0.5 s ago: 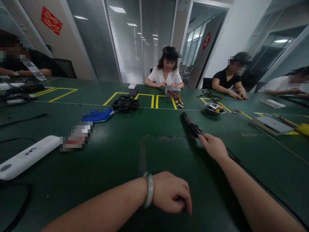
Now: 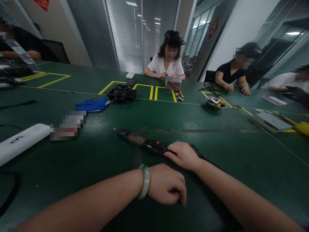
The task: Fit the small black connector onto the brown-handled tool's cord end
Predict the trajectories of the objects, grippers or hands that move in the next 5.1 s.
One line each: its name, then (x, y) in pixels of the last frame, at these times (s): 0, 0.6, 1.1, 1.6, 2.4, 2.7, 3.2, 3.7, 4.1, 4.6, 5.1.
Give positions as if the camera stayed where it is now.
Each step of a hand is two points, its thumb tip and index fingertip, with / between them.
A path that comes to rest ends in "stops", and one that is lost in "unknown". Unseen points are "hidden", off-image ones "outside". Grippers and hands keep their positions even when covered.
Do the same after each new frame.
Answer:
brown and black corded electric screwdriver: (144, 142) (134, 138) stops
left hand: (178, 197)/(187, 205) (176, 196)/(185, 204) (163, 152)/(169, 143) (162, 146)/(162, 141) stops
right hand: (164, 153)/(169, 153) (184, 140)/(188, 139) (182, 142)/(182, 142) (176, 128)/(174, 128) (168, 144)/(167, 144) (168, 146)/(167, 148) (166, 145)/(166, 147) (165, 147)/(165, 146) (164, 143)/(163, 143) (167, 148)/(168, 144) (167, 148)/(167, 145)

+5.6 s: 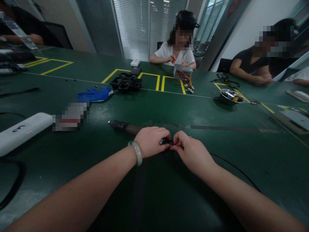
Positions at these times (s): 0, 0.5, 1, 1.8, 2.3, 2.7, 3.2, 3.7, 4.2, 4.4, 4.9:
right hand: (175, 146)/(175, 143) (174, 143)/(175, 140) (174, 141)/(175, 140) (174, 144)/(175, 145) (181, 141)/(175, 137) (181, 143)/(177, 139) (180, 144)/(175, 142) (178, 147)/(173, 144) stops

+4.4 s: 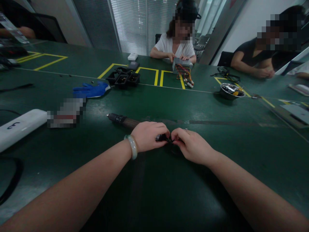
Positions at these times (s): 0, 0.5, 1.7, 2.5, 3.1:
right hand: (177, 141)/(174, 140) (176, 142)/(172, 141) (175, 140)/(172, 138) (174, 137)/(174, 135) (172, 138)/(171, 139)

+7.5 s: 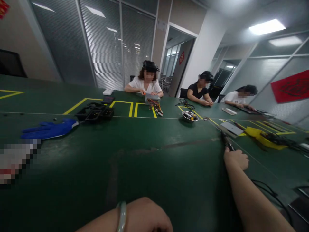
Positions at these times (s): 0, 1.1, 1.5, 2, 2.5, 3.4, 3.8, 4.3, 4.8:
brown and black corded electric screwdriver: (228, 143) (125, 161) (130, 162) (130, 164) (130, 161) (110, 165) (111, 165) (113, 165) (116, 163)
left hand: outside outside outside (150, 177)/(151, 159) (146, 173)/(151, 161) (141, 169)/(142, 160) (141, 172)/(143, 164) (141, 174)/(143, 169) (139, 182)/(141, 173)
right hand: (228, 147)/(238, 152) (139, 173)/(141, 153) (146, 172)/(145, 153) (157, 160)/(157, 143) (177, 178)/(178, 180) (151, 170)/(150, 171) (151, 180)/(151, 182) (149, 172)/(149, 171) (145, 179)/(143, 179)

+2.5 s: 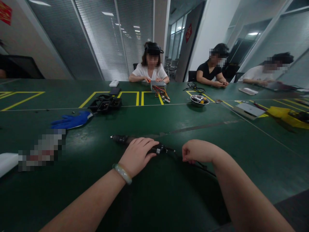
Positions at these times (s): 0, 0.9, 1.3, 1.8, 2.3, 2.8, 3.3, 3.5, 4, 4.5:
brown and black corded electric screwdriver: (139, 144) (122, 147) (123, 148) (124, 147) (127, 145) stops
left hand: (155, 154)/(159, 144) (151, 151)/(151, 143) (150, 153)/(152, 146) (150, 155)/(152, 150) (149, 161)/(150, 154) (148, 161)/(150, 157) (150, 161)/(152, 157) (151, 161)/(152, 157) (150, 161)/(151, 157) (150, 164)/(150, 159)
right hand: (185, 159)/(187, 160) (160, 151)/(159, 152) (161, 160)/(160, 162) (158, 153)/(158, 152) (154, 159)/(153, 159) (156, 157)/(156, 157) (156, 157)/(156, 158) (155, 157)/(157, 159) (154, 158)/(154, 159) (153, 158)/(154, 160)

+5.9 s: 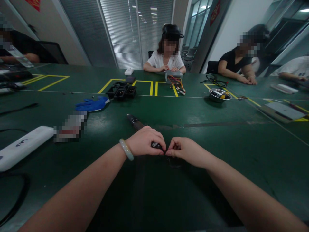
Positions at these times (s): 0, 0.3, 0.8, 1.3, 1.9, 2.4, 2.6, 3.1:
left hand: (164, 154)/(165, 151) (164, 156)/(165, 149) (163, 156)/(164, 149) (163, 156)/(164, 150) (164, 157)/(163, 147) (161, 155)/(162, 151) (161, 157)/(162, 151) (158, 156)/(162, 151)
right hand: (167, 153)/(169, 152) (173, 149)/(173, 149) (170, 152)/(169, 151) (169, 150)/(169, 151) (169, 148)/(167, 150) (169, 153)/(167, 153) stops

